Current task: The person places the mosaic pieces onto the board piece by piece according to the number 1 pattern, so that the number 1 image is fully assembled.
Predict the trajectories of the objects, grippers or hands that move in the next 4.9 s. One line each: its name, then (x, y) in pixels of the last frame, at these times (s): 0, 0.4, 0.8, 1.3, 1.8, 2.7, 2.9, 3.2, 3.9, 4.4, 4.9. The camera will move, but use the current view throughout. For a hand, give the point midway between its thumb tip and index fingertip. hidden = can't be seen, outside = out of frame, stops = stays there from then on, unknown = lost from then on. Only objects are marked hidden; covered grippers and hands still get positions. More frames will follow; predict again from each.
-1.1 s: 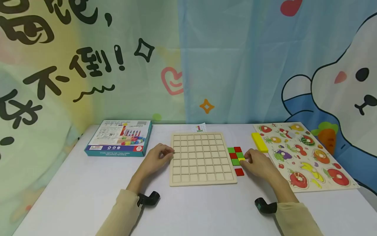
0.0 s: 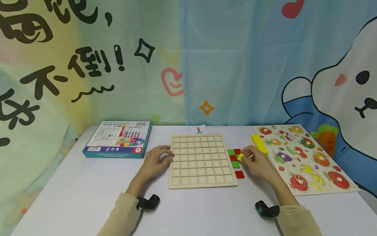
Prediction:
yellow mosaic piece: (240, 157) (235, 157) (230, 154) (219, 149) (204, 144) (193, 147) stops
right hand: (244, 154) (239, 153) (233, 150) (221, 145) (208, 141) (196, 142) (196, 143) (196, 143) (195, 145) (200, 142) (234, 146)

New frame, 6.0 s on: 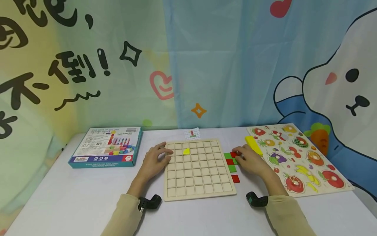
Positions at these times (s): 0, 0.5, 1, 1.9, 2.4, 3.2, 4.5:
red square tile: (233, 155) (234, 155) (233, 155) (224, 152) (212, 149) (196, 149) (195, 151)
right hand: (237, 153) (237, 153) (238, 151) (228, 148) (216, 145) (201, 145) (201, 146)

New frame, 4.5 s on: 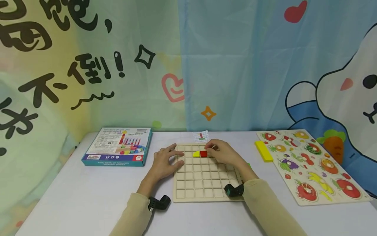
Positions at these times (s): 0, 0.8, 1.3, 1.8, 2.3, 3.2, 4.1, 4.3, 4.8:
red square tile: (245, 183) (245, 183) (245, 183) (245, 183) (245, 183) (246, 183) (246, 179) (244, 177) (240, 174)
right hand: (210, 148) (239, 164) (245, 172) (248, 180) (246, 181) (247, 183) (249, 178) (247, 177) (242, 174)

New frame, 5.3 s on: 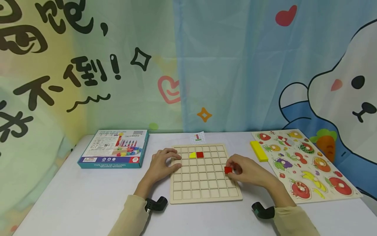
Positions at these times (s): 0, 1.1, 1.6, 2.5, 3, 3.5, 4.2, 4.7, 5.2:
red square tile: (228, 170) (208, 161) (203, 160) stops
right hand: (231, 170) (212, 161) (207, 159) (204, 160) (206, 160) (214, 163) (234, 163) (237, 166) (237, 166)

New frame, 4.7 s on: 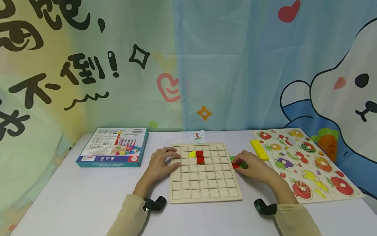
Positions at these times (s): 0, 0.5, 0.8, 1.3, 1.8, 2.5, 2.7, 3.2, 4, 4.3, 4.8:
red square tile: (236, 166) (236, 166) (236, 166) (236, 166) (231, 165) (222, 166) (219, 166) (212, 165) (203, 166) stops
right hand: (237, 165) (237, 166) (237, 166) (237, 165) (232, 164) (224, 166) (221, 165) (214, 165) (205, 166) stops

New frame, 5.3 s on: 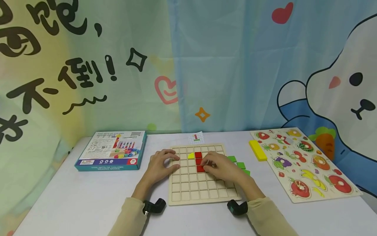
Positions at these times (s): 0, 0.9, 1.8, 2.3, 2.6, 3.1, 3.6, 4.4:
green square tile: (232, 159) (232, 159) (232, 159) (233, 158) (230, 156) (225, 158) (218, 161) (211, 164)
right hand: (207, 166) (226, 158) (234, 156) (236, 155) (234, 154) (229, 155) (222, 156) (216, 160)

